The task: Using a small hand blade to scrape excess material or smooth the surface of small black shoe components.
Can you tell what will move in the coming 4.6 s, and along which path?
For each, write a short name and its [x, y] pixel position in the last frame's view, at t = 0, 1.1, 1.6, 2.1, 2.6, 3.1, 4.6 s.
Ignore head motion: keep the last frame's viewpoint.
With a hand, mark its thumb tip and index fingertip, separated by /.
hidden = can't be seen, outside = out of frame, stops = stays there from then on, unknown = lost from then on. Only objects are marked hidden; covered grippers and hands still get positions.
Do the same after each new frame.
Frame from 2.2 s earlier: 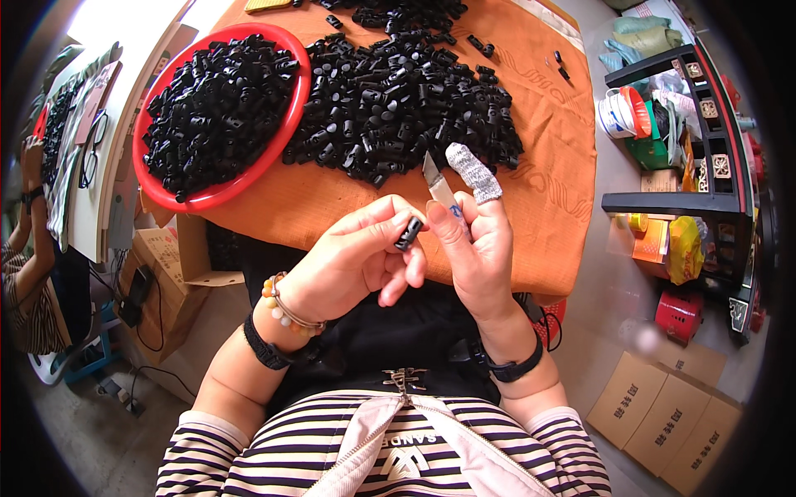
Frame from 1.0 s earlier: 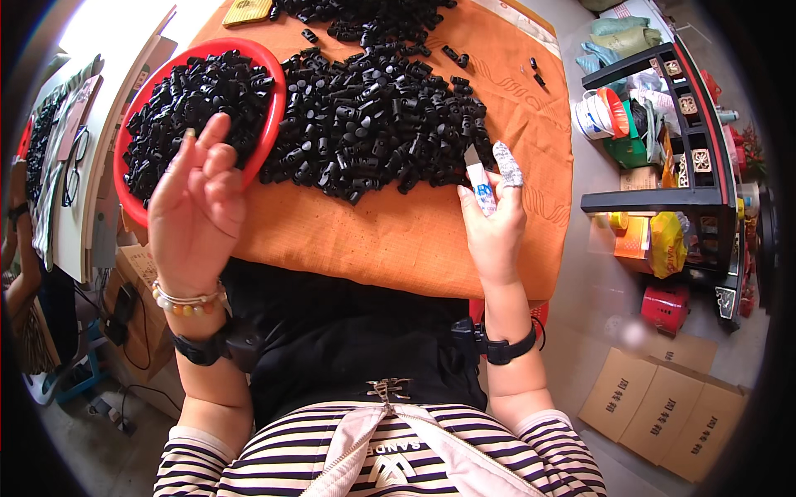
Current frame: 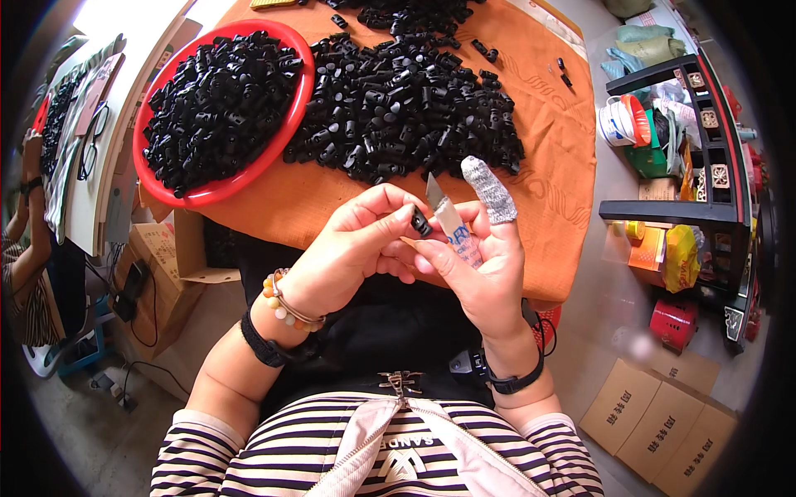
small hand blade with wrapped handle: [449, 219] [422, 246] [422, 248] [422, 252] [421, 251] [425, 251] [438, 208]
small black shoe component: [419, 222] [405, 215] [405, 219] [404, 220] [403, 221] [402, 219] [406, 228]
left hand: [403, 208]/[419, 209] [391, 199]/[404, 201] [387, 207]/[401, 203] [389, 205]/[399, 205] [383, 205]/[391, 212] [385, 206]/[398, 206] [393, 211]/[407, 213]
right hand: [428, 248]/[448, 187] [415, 259]/[425, 203] [415, 259]/[422, 213] [412, 268]/[424, 211] [416, 266]/[422, 213] [420, 265]/[428, 213] [437, 227]/[444, 177]

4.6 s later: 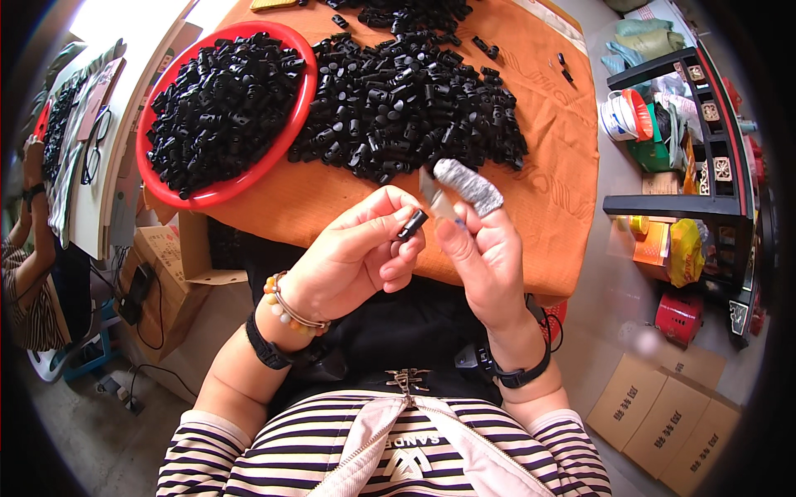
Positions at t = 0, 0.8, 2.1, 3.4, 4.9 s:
small hand blade with wrapped handle: [443, 205] [424, 249] [521, 179] [448, 220] [428, 241]
small black shoe component: [412, 225] [401, 216] [264, 120] hidden hidden
small black shoe component: hidden hidden hidden [428, 231] [399, 224]
left hand: [399, 208]/[413, 210] [385, 202]/[396, 202] [245, 133]/[263, 105] [410, 219]/[418, 224] [385, 213]/[410, 201]
right hand: [442, 223]/[449, 174] [421, 259]/[423, 209] [499, 187]/[511, 163] [434, 240]/[464, 163] [422, 259]/[428, 211]

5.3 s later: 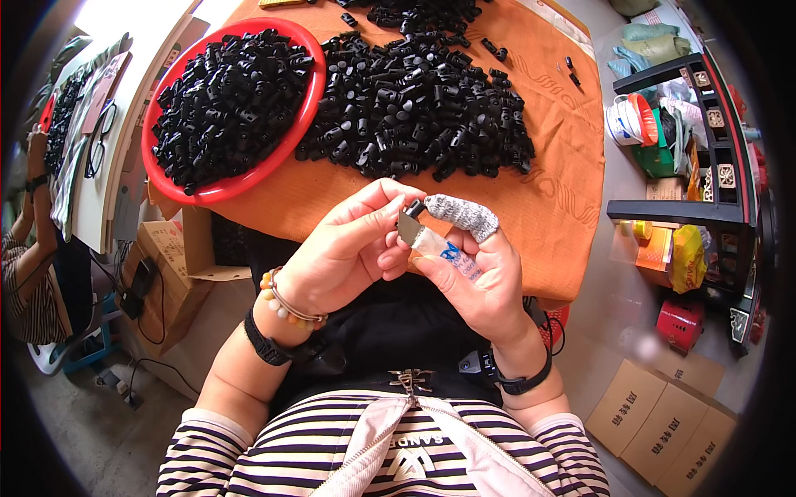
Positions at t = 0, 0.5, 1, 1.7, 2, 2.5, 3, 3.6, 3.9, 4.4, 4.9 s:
small hand blade with wrapped handle: [433, 245] [433, 246] [435, 245] [433, 244] [433, 244] [439, 234] [443, 203] [436, 225] [448, 214] [492, 203] [534, 183]
small black shoe component: [412, 211] [412, 211] [413, 210] [411, 210] [412, 210] [406, 216] [419, 235] [404, 208] [428, 234] [404, 209] [243, 106]
left hand: [396, 206]/[418, 192] [396, 204]/[417, 191] [394, 208]/[416, 191] [393, 204]/[415, 193] [393, 202]/[414, 191] [395, 203]/[416, 190] [407, 216]/[424, 205] [393, 199]/[412, 186] [414, 221]/[435, 218] [389, 198]/[415, 189] [232, 123]/[243, 94]
right hand: [426, 261]/[436, 206] [428, 263]/[433, 211] [430, 261]/[433, 209] [430, 258]/[433, 207] [432, 259]/[432, 210] [435, 247]/[436, 204] [434, 218]/[448, 164] [443, 237]/[440, 187] [432, 233]/[445, 177] [470, 209]/[487, 168] [516, 189]/[541, 158]

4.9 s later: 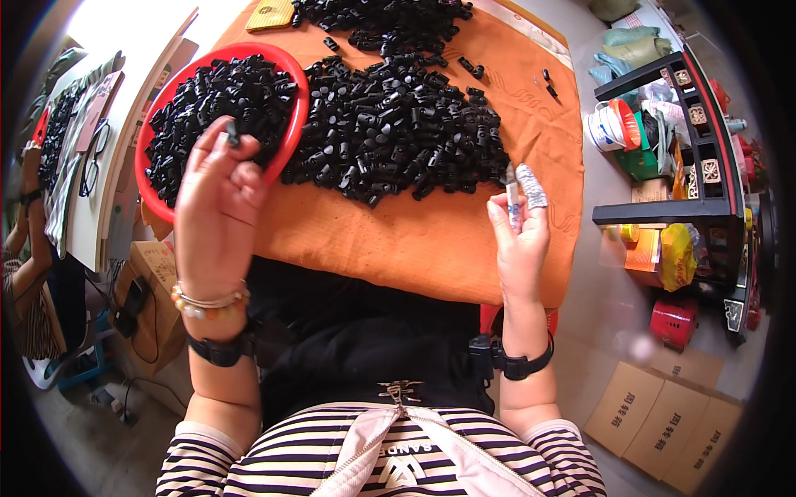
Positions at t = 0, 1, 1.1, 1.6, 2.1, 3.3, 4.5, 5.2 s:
small hand blade with wrapped handle: [512, 196] [472, 218] [455, 225] [438, 231] [414, 254] stops
small black shoe component: hidden [453, 226] [435, 232] [403, 240] [393, 222] stops
left hand: [221, 149]/[231, 120] [397, 233]/[408, 224] [404, 228]/[417, 228] [386, 226]/[416, 229] [374, 221]/[399, 202] [368, 225]/[395, 208] [370, 228]/[390, 206] [369, 227]/[387, 203]
right hand: [495, 204]/[519, 172] [451, 240]/[483, 187] [440, 245]/[481, 180] [413, 254]/[455, 175] [406, 267]/[418, 214] [406, 271]/[414, 221] stops

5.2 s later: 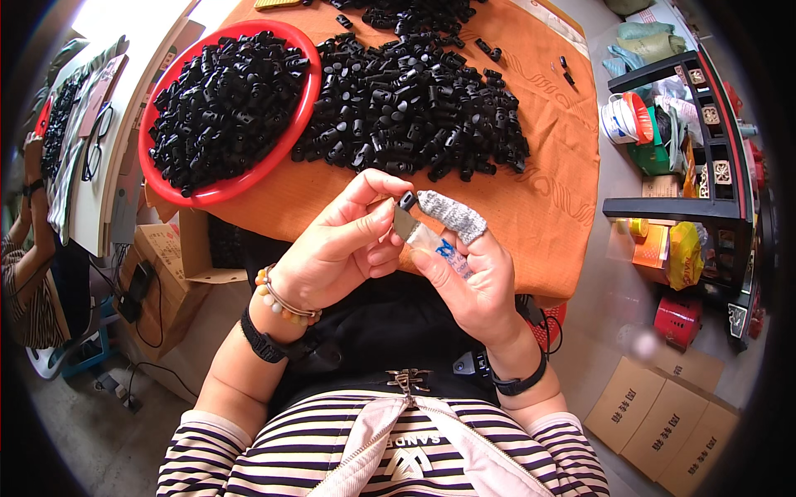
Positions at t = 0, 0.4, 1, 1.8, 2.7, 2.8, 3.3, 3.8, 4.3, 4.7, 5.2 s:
small hand blade with wrapped handle: [428, 240] [430, 240] [433, 236] [444, 187] [503, 170] [500, 168] [486, 203] [452, 230] [481, 215] [462, 221] [440, 246]
small black shoe component: [407, 203] [406, 207] [406, 210] [417, 222] hidden hidden hidden hidden hidden hidden hidden
small black shoe component: hidden hidden hidden hidden hidden hidden [464, 209] [432, 236] [417, 216] [416, 211] [419, 208]
left hand: [385, 207]/[404, 183] [382, 202]/[409, 185] [385, 206]/[413, 192] [402, 216]/[423, 204] [178, 115]/[204, 81] [230, 120]/[256, 91] [418, 209]/[433, 206] [413, 225]/[441, 234] [406, 213]/[426, 191] [406, 223]/[427, 183] [403, 222]/[426, 185]
right hand: [422, 255]/[426, 205] [428, 252]/[430, 202] [428, 252]/[431, 202] [434, 207]/[451, 153] [490, 178]/[519, 144] [487, 179]/[513, 144] [468, 219]/[498, 161] [441, 253]/[483, 163] [457, 235]/[517, 158] [457, 241]/[462, 197] [438, 258]/[440, 210]

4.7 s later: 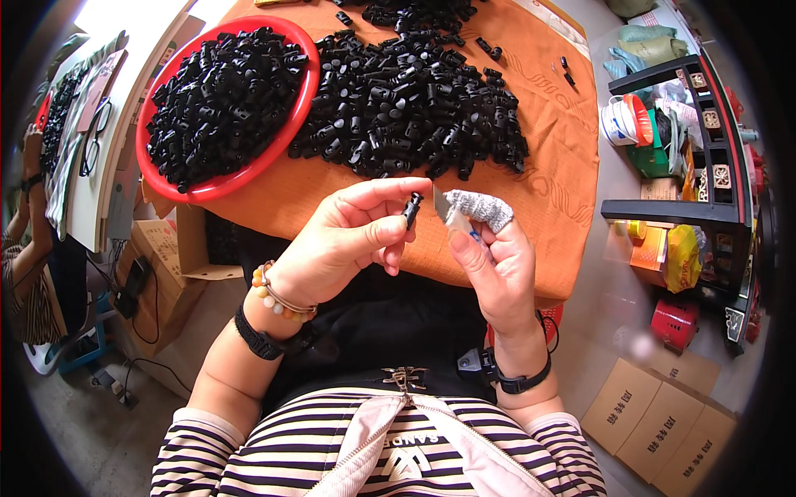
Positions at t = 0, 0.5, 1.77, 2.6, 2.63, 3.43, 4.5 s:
small hand blade with wrapped handle: [458, 221] [436, 245] [436, 248] [430, 255] [430, 255] [447, 195] [419, 253]
small black shoe component: [412, 210] [415, 207] [414, 212] [407, 218] [407, 218] [411, 223] [390, 217]
left hand: [401, 222]/[423, 182] [398, 222]/[422, 184] [397, 222]/[423, 189] [392, 233]/[418, 198] [391, 232]/[419, 197] [398, 238]/[428, 199] [373, 233]/[390, 190]
right hand: [453, 241]/[459, 197] [433, 258]/[436, 210] [430, 265]/[429, 219] [425, 272]/[424, 228] [427, 272]/[426, 228] [433, 217]/[448, 155] [414, 270]/[410, 218]

